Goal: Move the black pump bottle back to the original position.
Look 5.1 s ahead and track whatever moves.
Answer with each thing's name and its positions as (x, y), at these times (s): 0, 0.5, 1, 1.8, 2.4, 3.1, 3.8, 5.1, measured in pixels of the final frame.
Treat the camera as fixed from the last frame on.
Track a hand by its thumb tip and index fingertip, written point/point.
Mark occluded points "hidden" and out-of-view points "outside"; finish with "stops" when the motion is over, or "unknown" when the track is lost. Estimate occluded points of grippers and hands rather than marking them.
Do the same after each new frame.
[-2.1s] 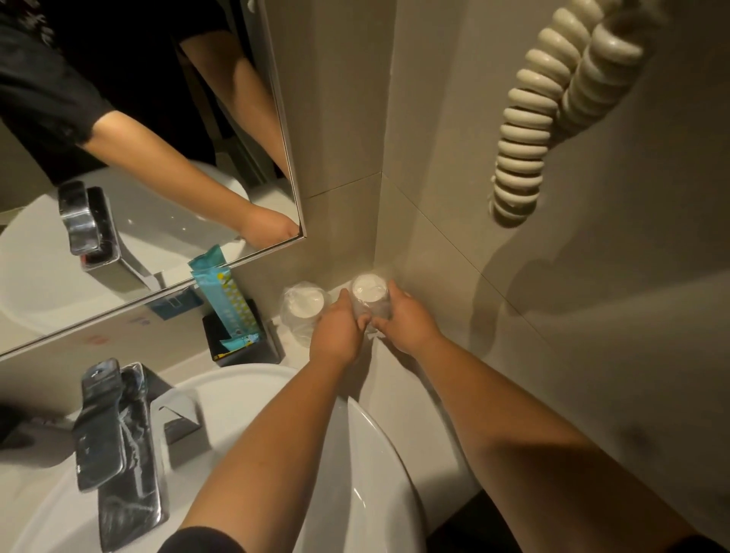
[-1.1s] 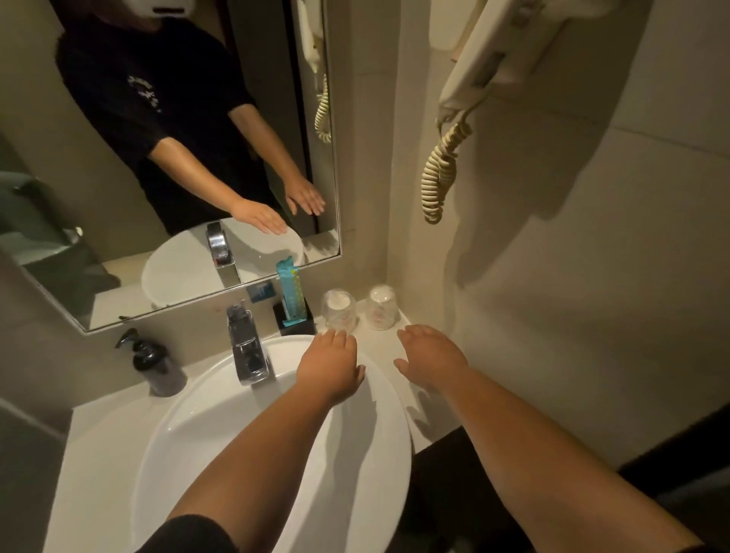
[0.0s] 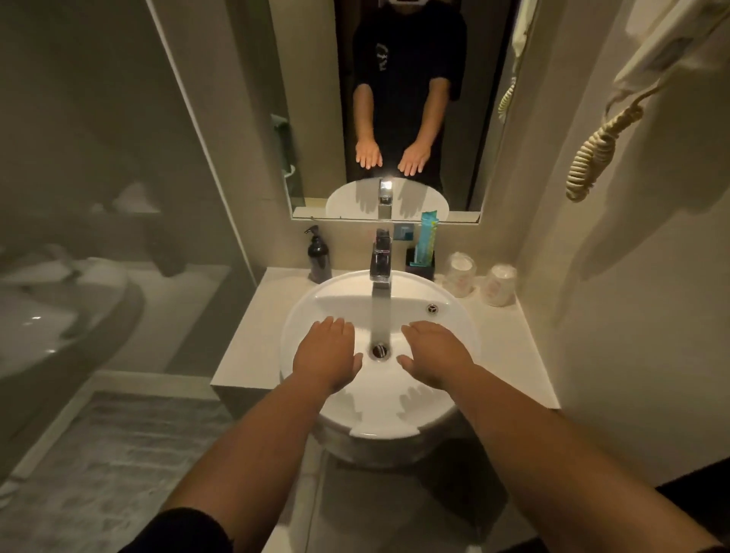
left hand: (361, 349)/(348, 330) (281, 316)/(275, 304) (282, 281)/(278, 269) (303, 269)/(299, 258) (313, 258)/(309, 248) (312, 259)/(311, 249) (316, 257)/(313, 248) (298, 263)/(295, 248)
right hand: (397, 355)/(404, 332) (304, 325)/(315, 299) (298, 285)/(313, 272) (316, 266)/(328, 253) (320, 263)/(328, 251) (321, 261)/(331, 247) (322, 258)/(328, 248) (314, 268)/(327, 255)

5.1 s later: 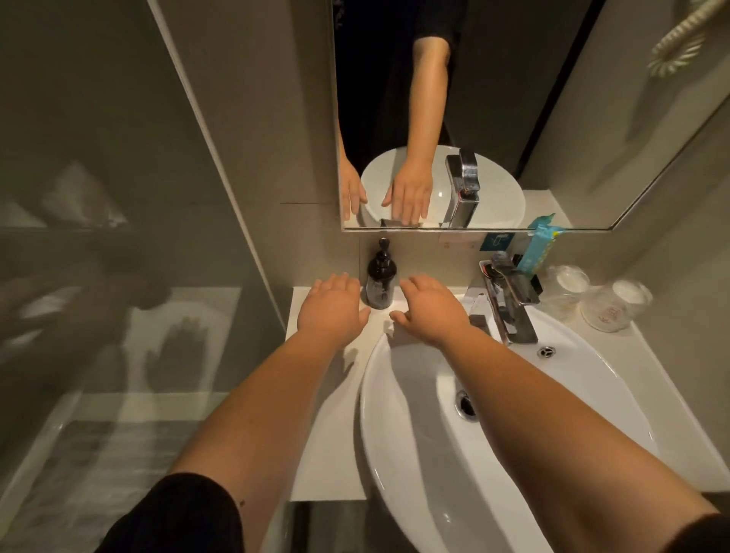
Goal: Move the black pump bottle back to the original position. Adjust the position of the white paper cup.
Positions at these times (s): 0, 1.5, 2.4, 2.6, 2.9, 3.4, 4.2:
white paper cup in plastic wrap: (563, 291) (563, 291) (563, 291) (562, 291) (550, 292) (548, 290) (562, 287)
left hand: (368, 305)/(355, 277) (617, 412)/(594, 380) (565, 345)/(554, 315) (559, 347)/(550, 317) (557, 347)/(548, 317) (558, 347)/(549, 316) (567, 345)/(553, 315)
right hand: (391, 311)/(402, 285) (654, 426)/(660, 389) (602, 300)/(604, 269) (574, 299)/(567, 258) (562, 297)/(547, 267) (558, 298)/(546, 262) (614, 300)/(626, 290)

